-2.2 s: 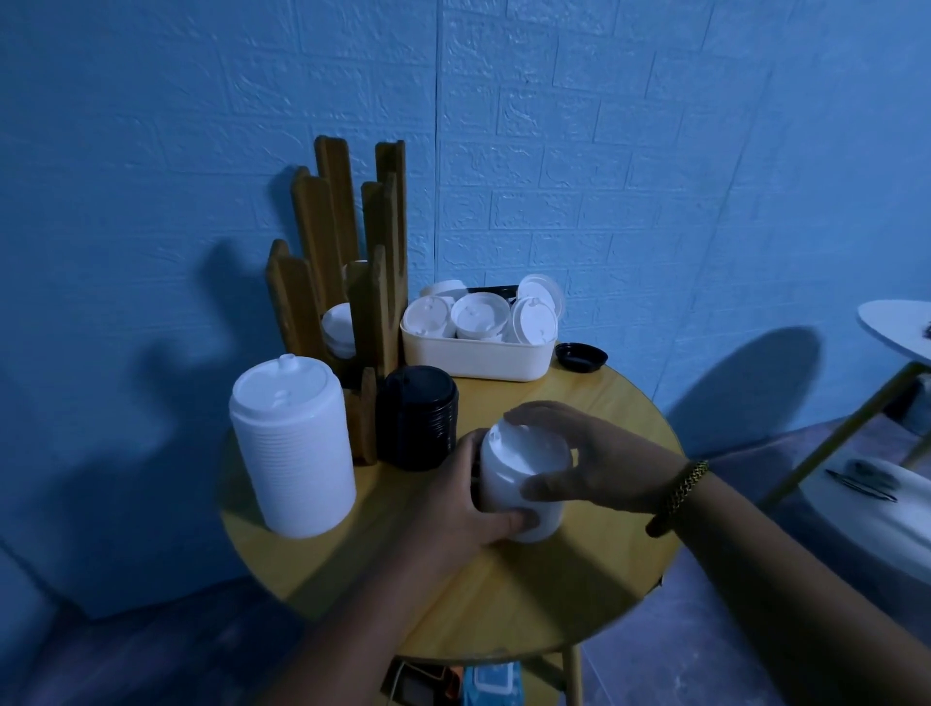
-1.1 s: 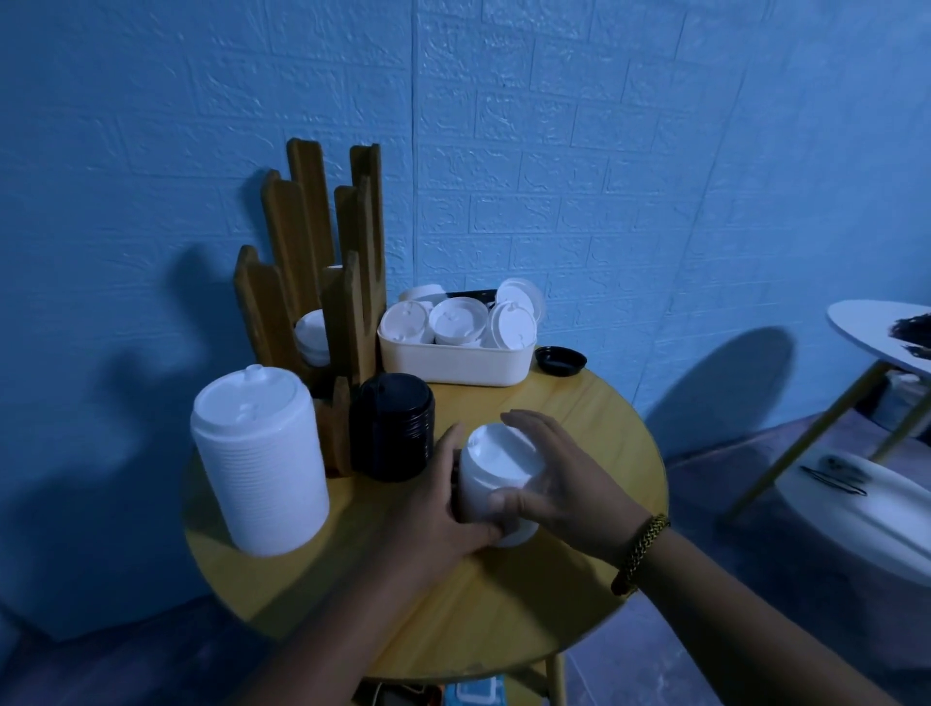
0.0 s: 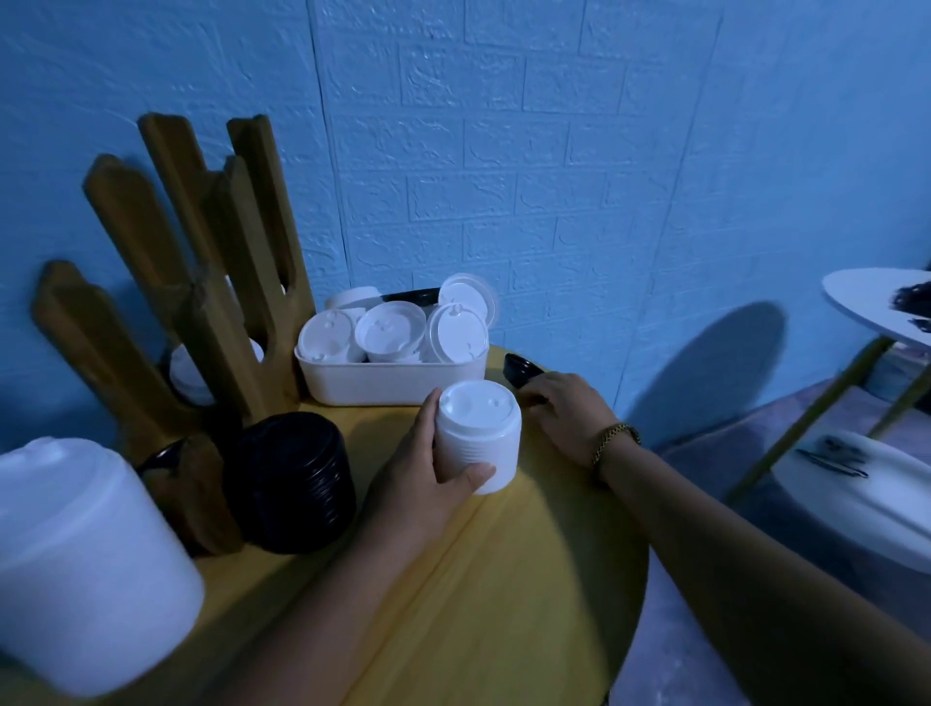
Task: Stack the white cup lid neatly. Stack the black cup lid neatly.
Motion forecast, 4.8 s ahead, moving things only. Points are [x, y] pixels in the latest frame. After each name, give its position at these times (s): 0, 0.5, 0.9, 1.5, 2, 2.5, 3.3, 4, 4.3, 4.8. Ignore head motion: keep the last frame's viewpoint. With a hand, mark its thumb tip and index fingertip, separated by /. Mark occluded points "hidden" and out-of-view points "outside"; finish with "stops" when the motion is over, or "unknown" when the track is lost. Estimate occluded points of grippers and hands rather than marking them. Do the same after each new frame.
short stack of white cup lids: [479, 434] [462, 469] [461, 472] [528, 406] [544, 374] [539, 367] stops
black cup lid: [522, 371] [553, 451] [538, 460] [588, 459] [585, 469] [527, 472] [458, 490] [447, 427] [404, 433] [395, 445]
stack of black cup lids: [291, 482] [291, 482] [291, 482] [291, 482] [291, 482] [291, 482] [337, 467] [413, 468] [418, 479] [417, 481]
left hand: [490, 463]/[435, 382] [477, 503]/[419, 415] [474, 499]/[416, 415] [542, 433]/[484, 369] [554, 400]/[490, 349] [475, 467]/[450, 404] [364, 528]/[352, 431] [444, 492]/[384, 422] [441, 503]/[381, 425] [447, 510]/[388, 432]
right hand: [535, 406]/[515, 394] [580, 458]/[586, 448] [544, 487]/[528, 441] [561, 475]/[593, 450] [568, 483]/[580, 436] [513, 487]/[533, 442] [442, 509]/[477, 461] [427, 442]/[458, 389] [392, 451]/[416, 394] [358, 464]/[409, 394]

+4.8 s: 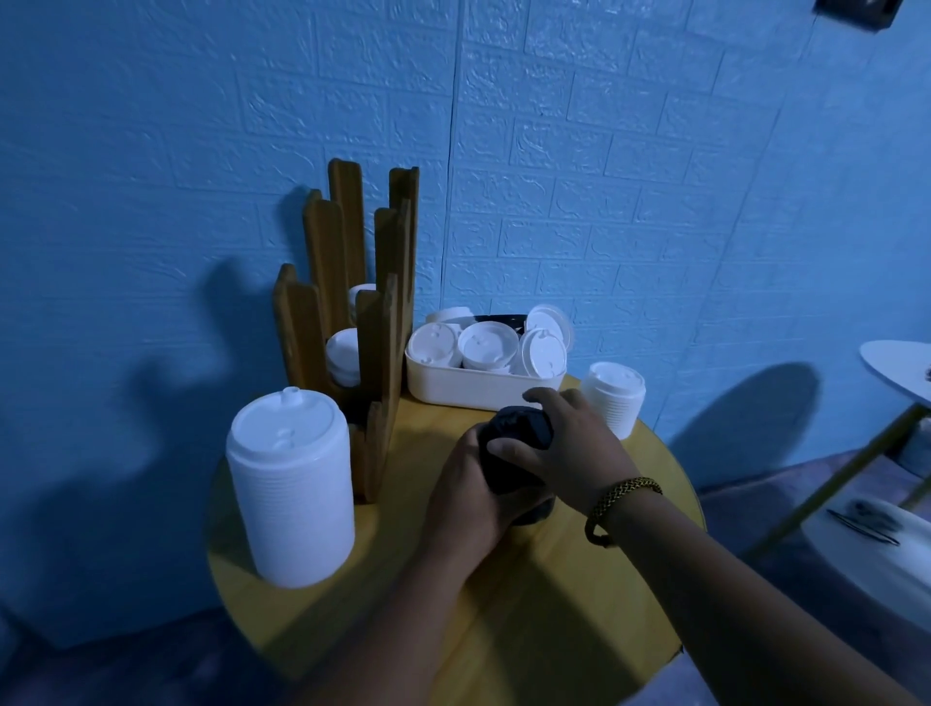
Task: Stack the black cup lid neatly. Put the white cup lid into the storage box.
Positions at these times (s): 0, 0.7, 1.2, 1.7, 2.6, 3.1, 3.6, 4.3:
black cup lid: [519, 429] [523, 433] [596, 428] [636, 419] [633, 408] [643, 395] [632, 385] [635, 388]
stack of black cup lids: [516, 467] [519, 466] [583, 458] [621, 447] [623, 436] [635, 421] [623, 415] [630, 413]
left hand: [559, 485]/[501, 423] [548, 481]/[498, 417] [604, 498]/[555, 420] [628, 472]/[599, 419] [635, 460]/[590, 393] [631, 449]/[587, 384] [613, 467]/[566, 401] [472, 573]/[433, 476]
right hand: [491, 441]/[521, 394] [506, 448]/[527, 401] [583, 471]/[600, 424] [615, 442]/[637, 403] [610, 426]/[618, 392] [634, 451]/[650, 424] [621, 449]/[641, 429] [467, 563]/[479, 491]

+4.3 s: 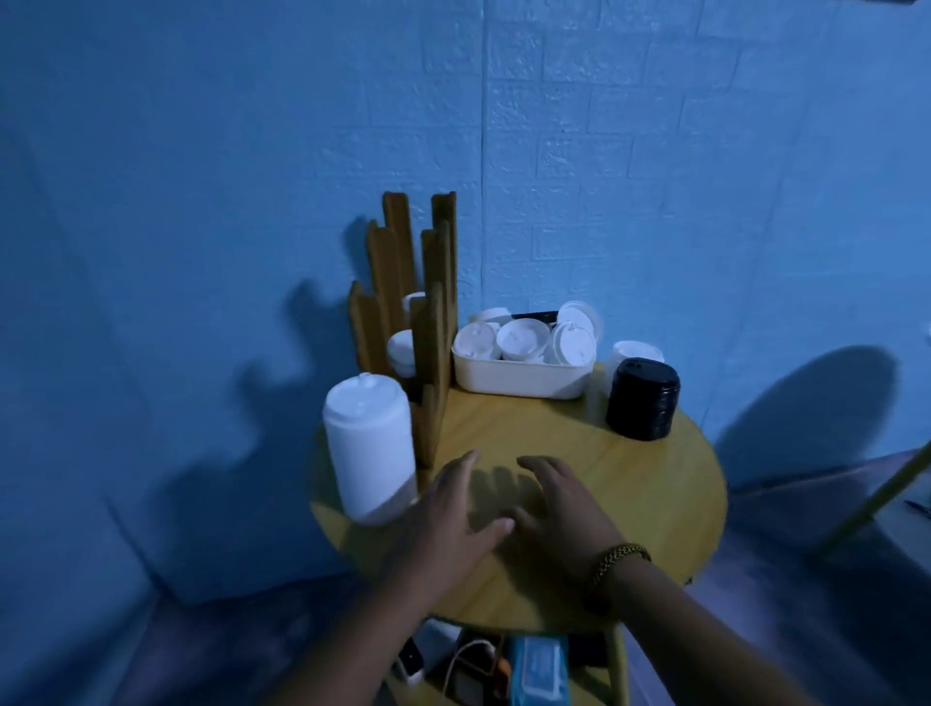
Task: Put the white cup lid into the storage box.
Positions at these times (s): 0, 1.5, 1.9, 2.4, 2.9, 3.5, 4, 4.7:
tall stack of white cup lids: [371, 448] [539, 454] [611, 436] [586, 431] [536, 425] stops
white cup lid: [575, 345] [575, 345] [575, 345] [575, 345] [575, 345] [575, 345] [566, 337] [572, 316]
left hand: [510, 514]/[478, 440] [562, 505]/[515, 438] [628, 478]/[587, 428] [600, 474]/[557, 421] [551, 466]/[507, 412] [543, 453]/[500, 409] [542, 451]/[492, 408] [549, 459]/[503, 412]
right hand: [507, 508]/[516, 455] [552, 474]/[606, 407] [620, 399]/[644, 362] [599, 390]/[618, 361] [532, 380]/[562, 350] [573, 344]/[591, 322] [547, 349]/[579, 330] [552, 328]/[581, 292]

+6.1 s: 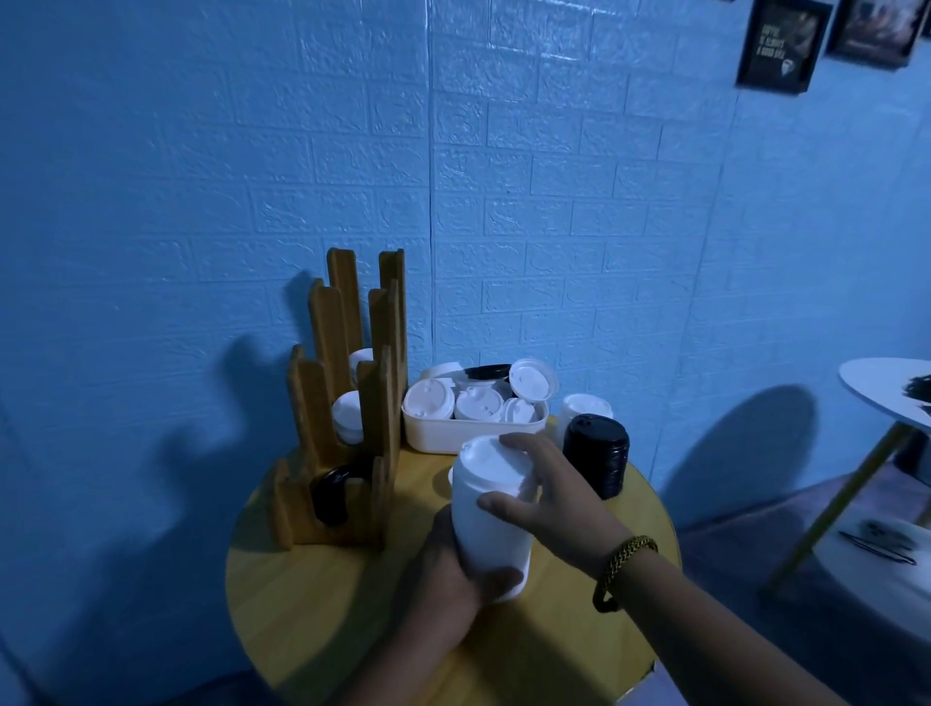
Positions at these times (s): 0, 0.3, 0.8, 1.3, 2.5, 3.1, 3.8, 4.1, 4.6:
tall stack of white cup lids: [492, 518] [498, 516] [496, 516] [607, 502] [622, 481] stops
white storage box with lids: [474, 428] [474, 428] [474, 428] [474, 428] [474, 428] [474, 428] [477, 446] [479, 466] [481, 479]
white cup lid: [493, 461] [500, 461] [499, 460] [614, 451] [628, 431] stops
white cup lid: [451, 476] [451, 476] [451, 476] [451, 476] [473, 513] [501, 533] [489, 542] [499, 572] [499, 585]
left hand: [522, 568]/[465, 502] [528, 563]/[470, 500] [522, 569]/[465, 499] [639, 555]/[572, 493] [457, 523]/[469, 505] [473, 447]/[479, 409] [467, 453]/[480, 423] [472, 475]/[485, 443] [475, 488]/[487, 448]
right hand: [479, 498]/[499, 435] [485, 498]/[505, 438] [487, 495]/[507, 435] [606, 482]/[631, 446] [471, 534]/[464, 499] [499, 524]/[514, 493] [466, 559]/[488, 506] [478, 597]/[497, 527] [481, 615]/[493, 538]

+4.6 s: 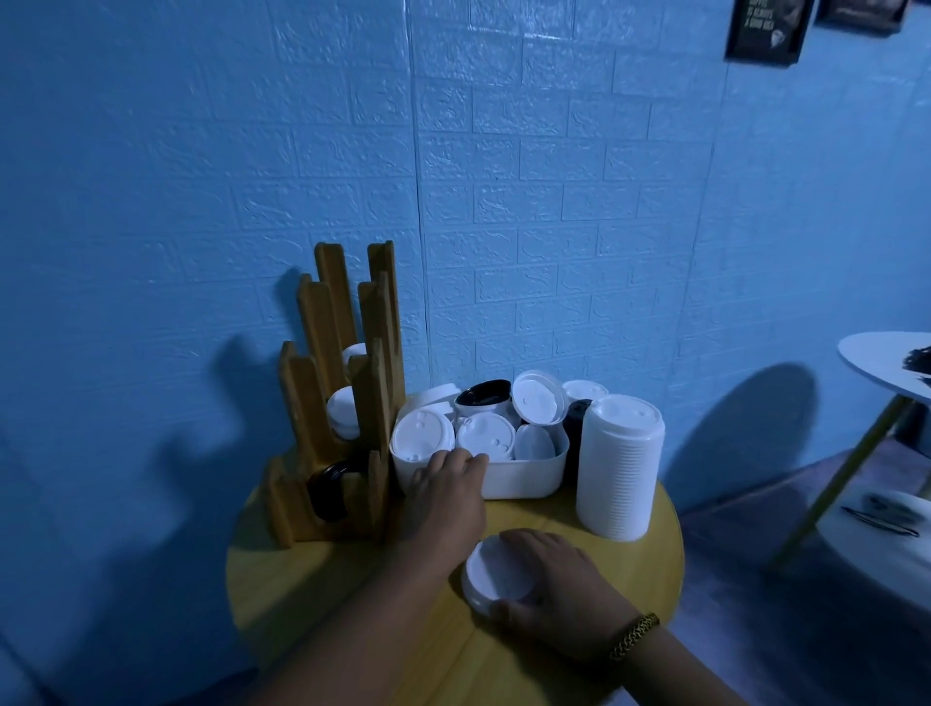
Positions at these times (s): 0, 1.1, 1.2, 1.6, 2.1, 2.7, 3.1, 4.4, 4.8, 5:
white storage box with lids: [480, 469] [479, 491] stops
white cup lid: [500, 574] [502, 592] [498, 588] [484, 576] [480, 571] [470, 581] [470, 588] [489, 590] [477, 578] [483, 580]
white cup lid: [538, 397] [538, 397] [538, 397] [530, 412] [527, 413] [500, 575] [494, 574] [485, 585] [470, 575] [477, 574]
left hand: [474, 479]/[484, 438] [517, 628]/[487, 545] [512, 621]/[479, 532] [499, 599]/[452, 513] [500, 594]/[450, 512] [499, 607]/[463, 528] [493, 628]/[460, 517] [492, 612]/[473, 524] [485, 601]/[460, 517] [486, 604]/[462, 527]
right hand: [482, 604]/[493, 527] [502, 469]/[506, 448] [497, 451]/[509, 428] [500, 435]/[503, 431] [503, 438]/[504, 433] [537, 547]/[546, 525] [488, 593]/[503, 526] [481, 605]/[487, 547] [471, 585]/[471, 541] [474, 515]/[481, 486]

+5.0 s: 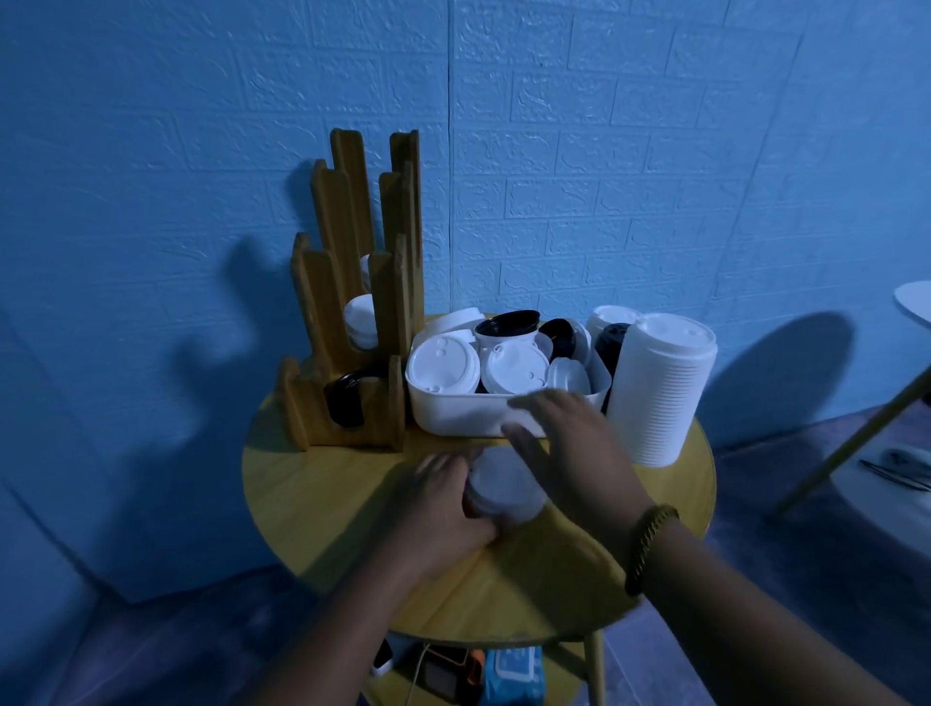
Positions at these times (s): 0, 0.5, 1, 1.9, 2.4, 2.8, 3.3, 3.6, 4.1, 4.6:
white cup lid: [515, 368] [509, 362] [513, 420] [506, 476] [507, 483] [506, 482] [501, 481] [480, 483] [479, 482] hidden
white cup lid: [567, 377] [567, 377] [567, 377] [567, 377] [556, 377] [548, 378] [539, 378] [523, 399] [532, 496] [484, 481]
left hand: [506, 515]/[483, 441] [514, 522]/[480, 453] [516, 525]/[485, 446] [509, 521]/[485, 432] [515, 520]/[479, 432] [519, 520]/[482, 435] [510, 518]/[477, 432] [486, 523]/[460, 439] [488, 524]/[466, 437] [488, 531]/[461, 431]
right hand: [502, 425]/[507, 399] [496, 369]/[528, 344] [501, 437]/[507, 386] [499, 502]/[494, 454] [577, 385]/[550, 365] [566, 363]/[545, 344] [549, 371]/[534, 375] [541, 374]/[517, 366] [506, 440]/[513, 425] [481, 508]/[506, 436]

